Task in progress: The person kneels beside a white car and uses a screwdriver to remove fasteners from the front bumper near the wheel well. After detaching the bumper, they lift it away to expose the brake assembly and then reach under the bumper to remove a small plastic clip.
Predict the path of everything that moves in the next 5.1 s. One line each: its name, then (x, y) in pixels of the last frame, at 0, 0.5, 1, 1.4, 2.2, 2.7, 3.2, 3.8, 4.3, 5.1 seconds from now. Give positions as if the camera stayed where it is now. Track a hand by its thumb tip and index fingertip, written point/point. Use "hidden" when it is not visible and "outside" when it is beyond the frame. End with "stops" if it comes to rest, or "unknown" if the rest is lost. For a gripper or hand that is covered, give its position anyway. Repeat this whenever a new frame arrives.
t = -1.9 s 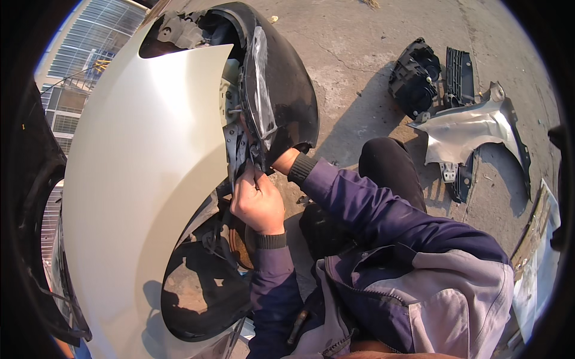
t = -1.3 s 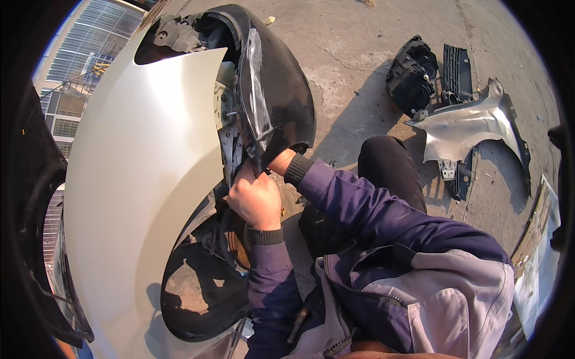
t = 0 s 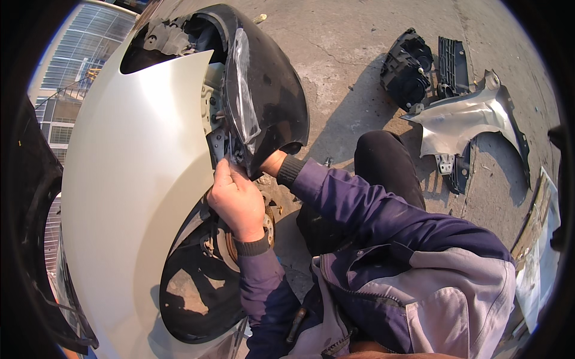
thin silver metal wrench: (229, 147) (228, 150) (221, 144) (205, 107) (212, 81) (212, 82) (205, 120) (233, 159) (242, 155) (242, 157)
left hand: (234, 163)/(232, 157) (230, 171)/(225, 161) (218, 170)/(214, 157) (178, 109)/(181, 105) (193, 54)/(197, 53) (191, 54)/(194, 52) (185, 124)/(188, 117) (235, 182)/(238, 180) (244, 177)/(244, 175) (244, 171)/(243, 167)
right hand: (230, 136)/(221, 115) (228, 136)/(219, 113) (223, 139)/(217, 110) (225, 141)/(218, 112) (232, 143)/(228, 122) (229, 139)/(225, 121) (230, 140)/(226, 124) (227, 139)/(222, 125) (227, 141)/(222, 129) (226, 141)/(221, 134)

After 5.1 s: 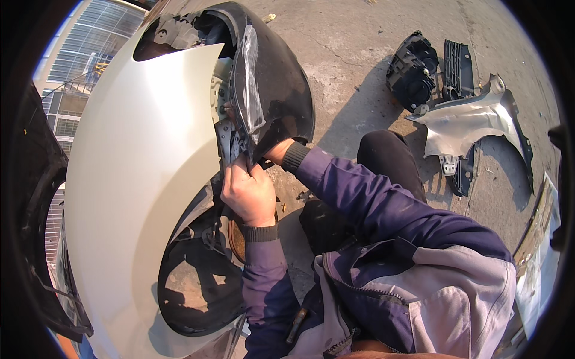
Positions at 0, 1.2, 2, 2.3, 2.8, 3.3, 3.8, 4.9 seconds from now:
thin silver metal wrench: (247, 148) (247, 144) (247, 143) (244, 147) (231, 145) (223, 134) (210, 96) (221, 73)
left hand: (249, 162)/(248, 158) (251, 152)/(250, 160) (247, 158)/(243, 151) (247, 167)/(244, 164) (232, 169)/(232, 164) (212, 157)/(212, 149) (188, 94)/(183, 90) (212, 54)/(211, 53)
right hand: (232, 133)/(227, 126) (240, 126)/(227, 112) (249, 112)/(227, 104) (240, 113)/(225, 105) (235, 124)/(223, 106) (231, 123)/(224, 102) (229, 145)/(223, 125) (245, 122)/(234, 108)

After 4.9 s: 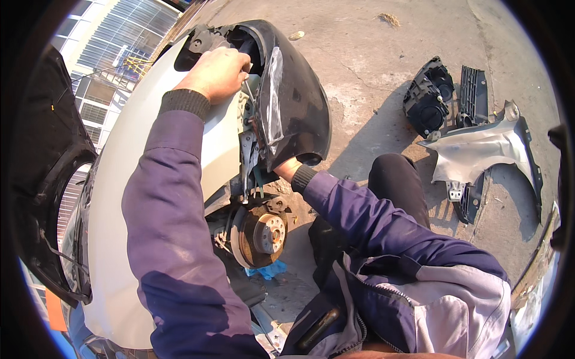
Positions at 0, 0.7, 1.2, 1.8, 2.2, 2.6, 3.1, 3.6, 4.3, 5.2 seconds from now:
thin silver metal wrench: (248, 90) (253, 102) hidden hidden hidden (249, 100) (243, 95) (247, 98) (247, 145) (262, 161)
left hand: (241, 72)/(240, 71) (240, 80)/(246, 75) (241, 75)/(250, 73) (256, 69)/(255, 66) (245, 63)/(243, 62) (234, 66)/(233, 65) (230, 63)/(228, 61) (238, 69)/(233, 67) (241, 167)/(240, 159) (262, 176)/(260, 168)
right hand: (267, 135)/(257, 121) (260, 141)/(254, 127) (274, 124)/(266, 110) (279, 128)/(269, 114) (273, 135)/(264, 118) (267, 150)/(260, 134) (263, 159)/(257, 144) (260, 155)/(253, 143) (259, 157)/(252, 148) (260, 157)/(253, 152)

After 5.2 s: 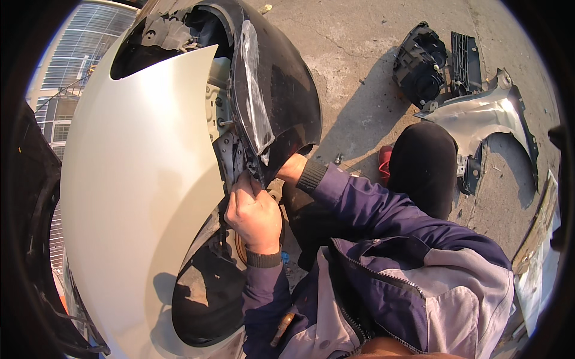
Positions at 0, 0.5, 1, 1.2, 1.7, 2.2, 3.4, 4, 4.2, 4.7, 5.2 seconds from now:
thin silver metal wrench: (249, 163) (247, 164) (244, 165) (245, 165) (243, 163) (242, 165) (221, 152) (210, 120) (203, 100) (203, 87) (210, 59)
left hand: (252, 182)/(248, 172) (258, 177)/(253, 180) (255, 174)/(251, 179) (260, 176)/(255, 173) (248, 178)/(245, 167) (247, 186)/(244, 186) (211, 170)/(204, 173) (192, 126)/(185, 120) (191, 94)/(183, 94) (243, 136)/(216, 127) (296, 160)/(254, 144)
right hand: (245, 156)/(234, 150) (252, 169)/(243, 163) (246, 163)/(237, 159) (244, 162)/(235, 158) (254, 180)/(244, 173) (250, 179)/(250, 176) (238, 126)/(225, 108) (234, 121)/(234, 109) (215, 125)/(220, 106) (205, 104)/(220, 85) (211, 73)/(220, 59)

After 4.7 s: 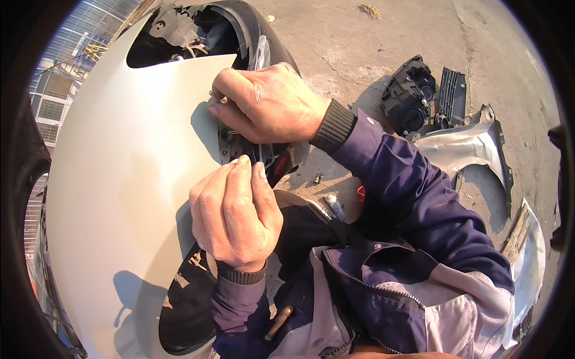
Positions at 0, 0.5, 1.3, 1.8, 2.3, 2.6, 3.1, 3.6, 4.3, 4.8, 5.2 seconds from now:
thin silver metal wrench: (216, 95) (227, 68) (218, 63) (212, 64) (211, 68) (219, 88) (210, 71) (211, 109) (206, 122) (207, 120) (214, 129)
left hand: (254, 154)/(231, 141) (294, 181)/(256, 160) (265, 183)/(247, 159) (262, 181)/(243, 159) (262, 183)/(244, 160) (261, 184)/(242, 161) (266, 183)/(246, 160) (268, 182)/(249, 161) (271, 184)/(250, 160) stops
right hand: (215, 113)/(232, 96) (225, 81)/(236, 70) (210, 79)/(227, 68) (210, 79)/(225, 73) (206, 81)/(218, 74) (204, 74)/(218, 70) (206, 83)/(213, 70) (218, 114)/(216, 101) (213, 131)/(210, 117) (213, 131)/(211, 117) (221, 141)/(216, 126)

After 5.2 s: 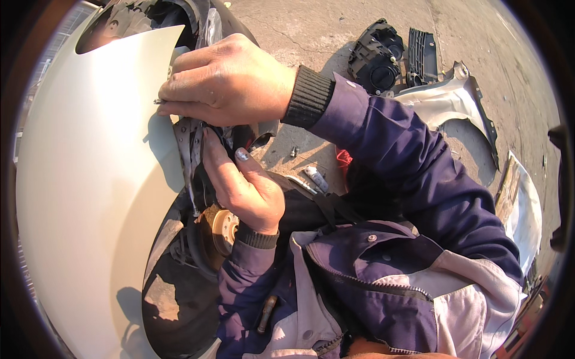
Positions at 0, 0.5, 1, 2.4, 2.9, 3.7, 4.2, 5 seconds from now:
thin silver metal wrench: (164, 102) (184, 153) (189, 164) (191, 181) hidden hidden hidden hidden
left hand: (238, 152)/(210, 129) (203, 160)/(201, 134) (222, 139)/(203, 126) unknown
right hand: (173, 115)/(166, 99) (209, 151)/(182, 140) (218, 159)/(195, 152) (211, 182)/(199, 166) (209, 184)/(197, 166) (216, 189)/(195, 169) (220, 193)/(204, 171) (214, 188)/(203, 173)

